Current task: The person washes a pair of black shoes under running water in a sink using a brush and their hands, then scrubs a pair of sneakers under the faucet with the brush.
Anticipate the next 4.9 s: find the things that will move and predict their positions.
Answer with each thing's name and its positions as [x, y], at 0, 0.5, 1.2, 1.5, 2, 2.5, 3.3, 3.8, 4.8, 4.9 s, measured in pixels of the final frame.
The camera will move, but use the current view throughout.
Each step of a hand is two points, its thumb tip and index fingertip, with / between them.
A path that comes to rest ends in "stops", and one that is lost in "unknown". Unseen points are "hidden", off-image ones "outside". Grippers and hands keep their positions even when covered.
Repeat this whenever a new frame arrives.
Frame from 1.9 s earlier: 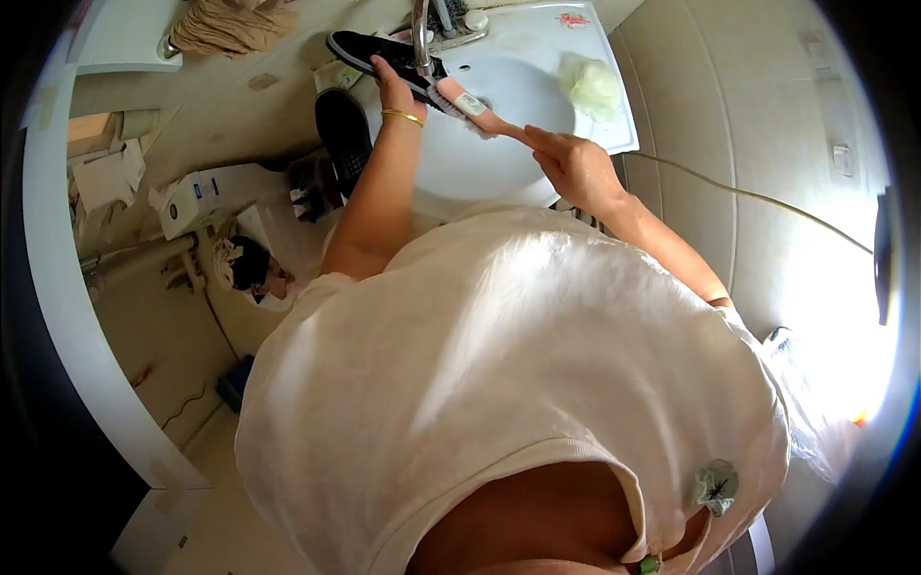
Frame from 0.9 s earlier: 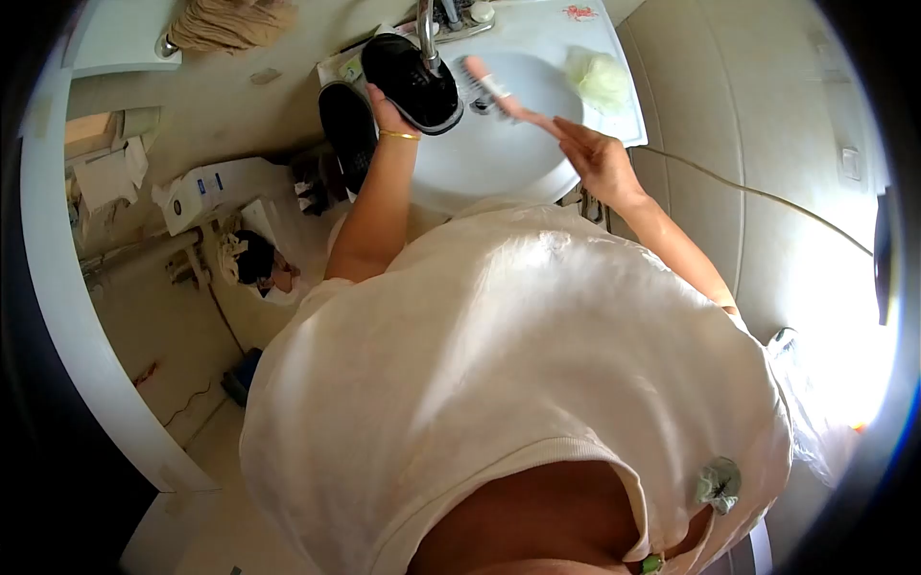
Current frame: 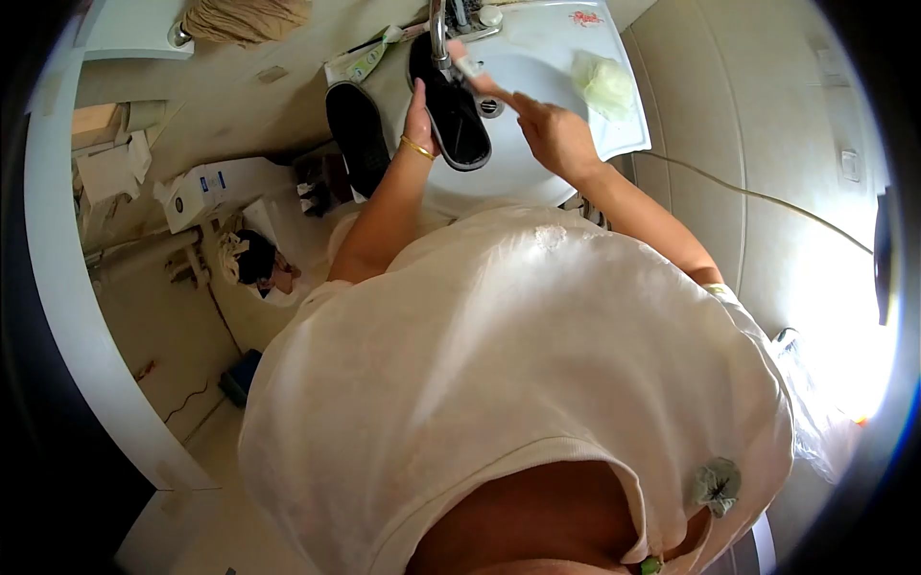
black slip-on shoe: [450, 105] [448, 112] [448, 102] [446, 105] [445, 104] [459, 103] [449, 100] [457, 104] [418, 71] [433, 69]
pink scrub brush: [482, 82] [473, 107] [505, 85] [502, 134] [484, 109] [488, 88] [482, 105] [489, 95] [483, 119] [491, 122]
left hand: [415, 80]/[452, 80] [408, 85]/[459, 86] [456, 102]/[453, 91] [445, 111]/[441, 95] [435, 107]/[430, 87] [422, 90]/[457, 88] [394, 84]/[439, 73] [399, 78]/[453, 68] [382, 63]/[419, 55] [403, 58]/[430, 51]
right hand: [525, 123]/[515, 100] [520, 137]/[512, 119] [547, 118]/[543, 98] [545, 148]/[542, 140] [522, 134]/[514, 116] [513, 106]/[497, 89] [512, 127]/[504, 114] [511, 120]/[492, 91] [536, 137]/[520, 123] [544, 126]/[526, 114]

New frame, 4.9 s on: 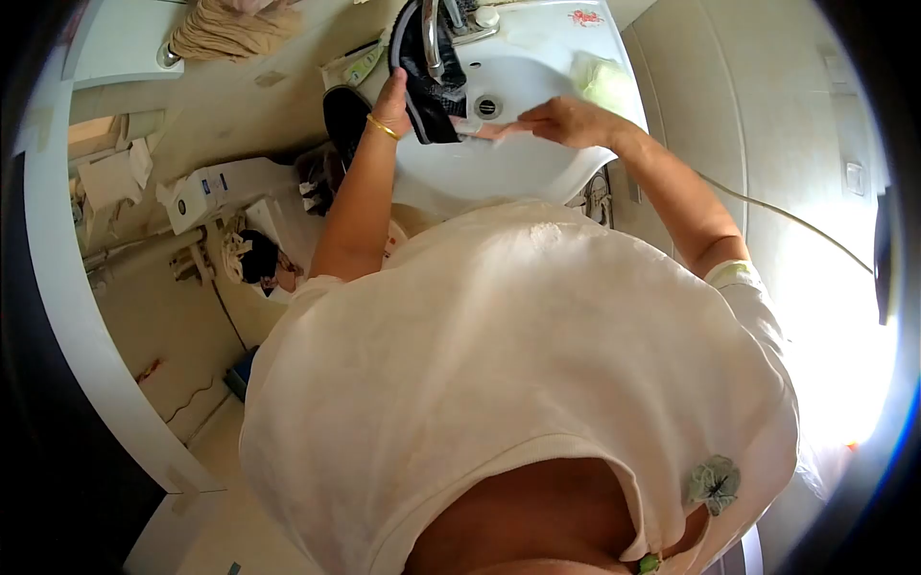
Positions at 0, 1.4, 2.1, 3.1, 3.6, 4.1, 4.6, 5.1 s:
black slip-on shoe: [427, 75] [424, 75] [437, 87] [436, 73] [441, 74] [420, 76] [445, 92] [433, 83]
pink scrub brush: [486, 129] [483, 121] [466, 97] [501, 129] [494, 134] [490, 103] [481, 82] [469, 96]
left hand: [396, 66]/[425, 55] [387, 65]/[417, 55] [383, 75]/[430, 56] [405, 61]/[429, 53] [419, 69]/[430, 59] [378, 62]/[415, 47] [388, 80]/[433, 57] [379, 71]/[423, 48]
right hand: [540, 133]/[522, 121] [531, 121]/[526, 119] [487, 120]/[476, 97] [534, 126]/[544, 128] [528, 126]/[538, 135] [522, 120]/[522, 114] [506, 94]/[499, 88] [498, 114]/[485, 98]

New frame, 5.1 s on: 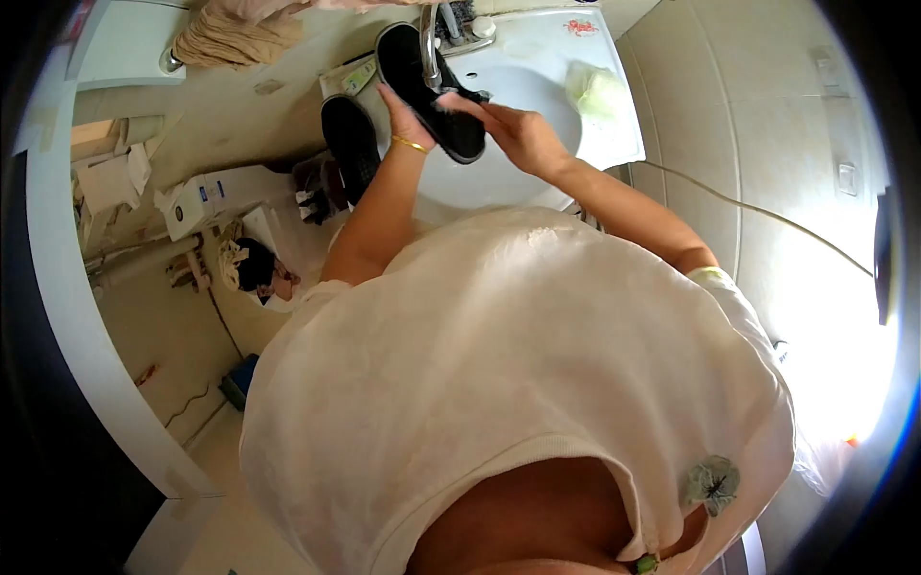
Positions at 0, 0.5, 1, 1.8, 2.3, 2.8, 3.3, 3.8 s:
black slip-on shoe: [430, 93] [413, 85] [425, 87] [455, 103] [441, 109] [450, 107] [418, 98] [430, 90]
pink scrub brush: [466, 106] [484, 140] [482, 146] [484, 104] [485, 121] [480, 101] [469, 147] [484, 147]
left hand: [377, 81]/[421, 58] [386, 72]/[418, 67] [401, 76]/[414, 74] [398, 82]/[449, 68] [389, 90]/[434, 75] [396, 88]/[441, 72] [366, 84]/[407, 65] [390, 71]/[421, 68]
right hand: [494, 124]/[482, 108] [525, 144]/[522, 141] [517, 141]/[520, 145] [502, 128]/[503, 106] [525, 141]/[512, 127] [490, 122]/[482, 103] [526, 163]/[514, 151] [522, 150]/[522, 146]

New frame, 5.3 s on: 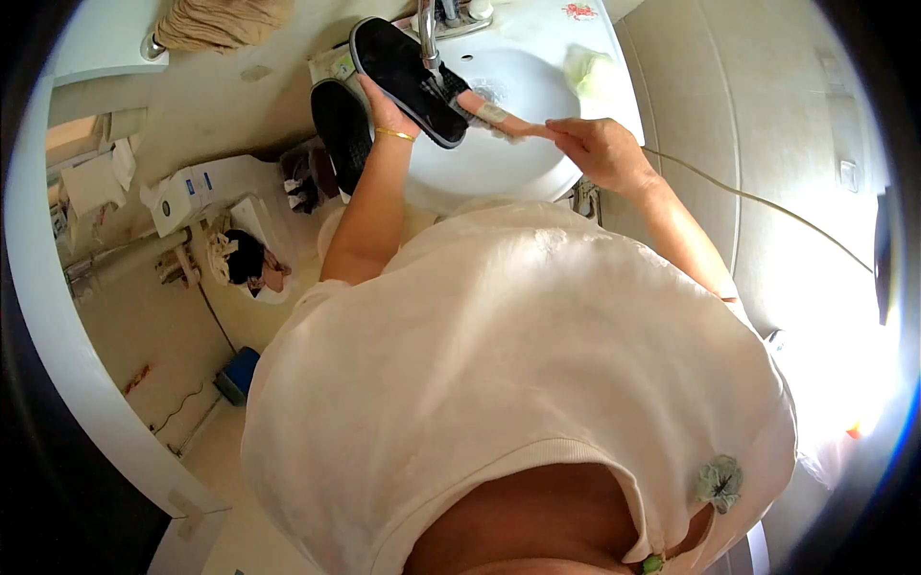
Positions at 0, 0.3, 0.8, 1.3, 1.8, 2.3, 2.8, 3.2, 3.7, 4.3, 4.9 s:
black slip-on shoe: [407, 82] [419, 88] [418, 89] [452, 91] [427, 89] [427, 79] [454, 115] [454, 128] [444, 135] [469, 130] [450, 98]
pink scrub brush: [508, 124] [471, 105] [473, 120] [483, 85] [470, 113] [525, 116] [475, 117] [497, 99] [497, 125] [492, 69] [479, 114]
left hand: [359, 73]/[397, 48] [368, 78]/[407, 55] [369, 76]/[411, 57] [401, 74]/[449, 60] [372, 74]/[430, 58] [379, 58]/[421, 48] [402, 83]/[444, 72] [403, 103]/[445, 87] [405, 118]/[461, 110] [443, 85]/[473, 91] [470, 115]/[411, 72]
right hand: [562, 138]/[555, 129] [519, 130]/[512, 114] [528, 132]/[520, 118] [491, 95]/[489, 83] [517, 138]/[512, 121] [569, 152]/[565, 132] [518, 152]/[509, 130] [541, 131]/[536, 115] [552, 158]/[542, 139] [523, 100]/[522, 83] [527, 149]/[514, 126]

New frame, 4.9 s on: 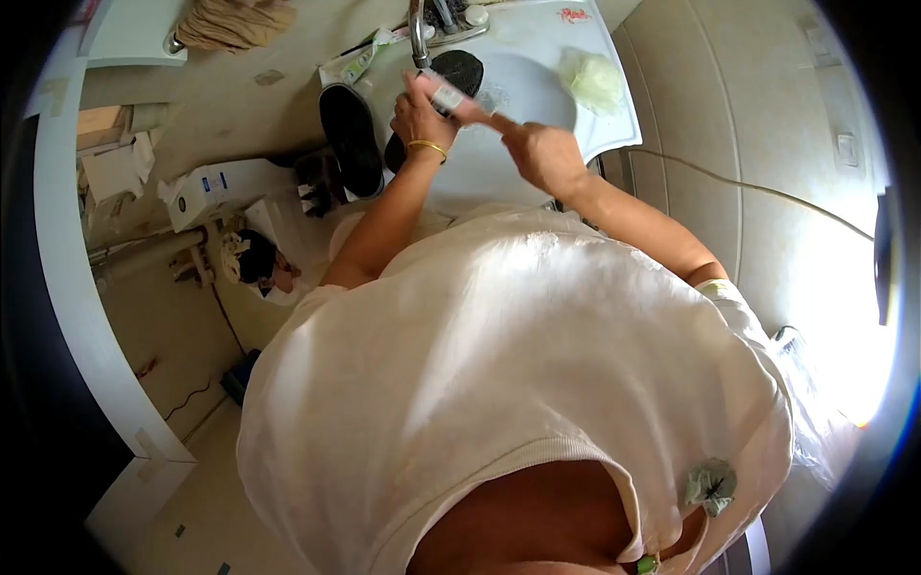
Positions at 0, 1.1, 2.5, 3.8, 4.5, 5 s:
black slip-on shoe: [443, 98] [482, 112] [462, 124] [472, 126] [435, 138] [434, 126]
pink scrub brush: [465, 108] [535, 68] [456, 66] [458, 83] [451, 77] [468, 115]
left hand: [463, 114]/[406, 74] [460, 144]/[448, 74] [457, 115]/[453, 89] [427, 91]/[452, 85] [421, 99]/[452, 94] [411, 97]/[442, 87]
right hand: [512, 140]/[499, 119] [518, 101]/[515, 102] [502, 94]/[485, 76] [500, 116]/[493, 98] [487, 101]/[480, 88] [519, 135]/[507, 122]

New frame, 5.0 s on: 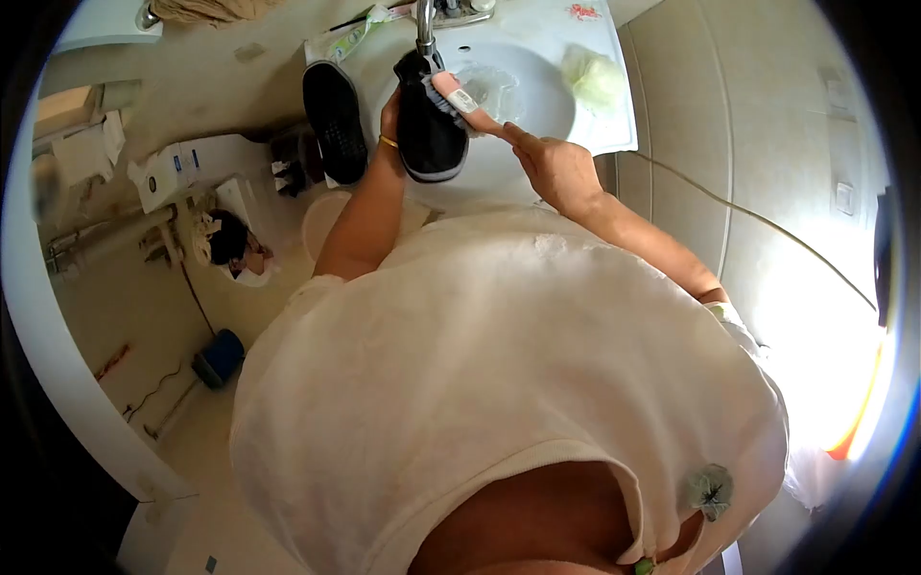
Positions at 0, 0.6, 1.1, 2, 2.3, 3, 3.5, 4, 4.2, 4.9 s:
black slip-on shoe: [430, 118] [412, 81] [410, 68] [437, 103] [420, 104] [469, 104] [447, 123] [459, 121] [459, 115] [414, 121]
black slip-on shoe: [335, 121] [335, 121] [335, 121] [335, 121] [335, 121] [335, 121] [334, 124] [390, 117] [428, 77] [448, 116]
pink scrub brush: [475, 115] [502, 121] [504, 114] [526, 109] [483, 102] [513, 99] stops
left hand: [408, 85]/[442, 76] [369, 51]/[408, 41] [373, 41]/[408, 35] [425, 71]/[447, 70] [412, 83]/[418, 80] [418, 93]/[403, 97] [312, 131]/[298, 120] [368, 98]/[377, 82] [415, 94]/[427, 80] [395, 91]/[420, 91]
right hand: [524, 139]/[512, 123] [553, 150]/[543, 130] [548, 146]/[540, 126] [552, 127]/[550, 116] [514, 113]/[511, 101] [422, 48]/[441, 41] [388, 100]/[421, 110] [411, 190]/[431, 163] [408, 187]/[427, 159] [452, 70]/[471, 48]

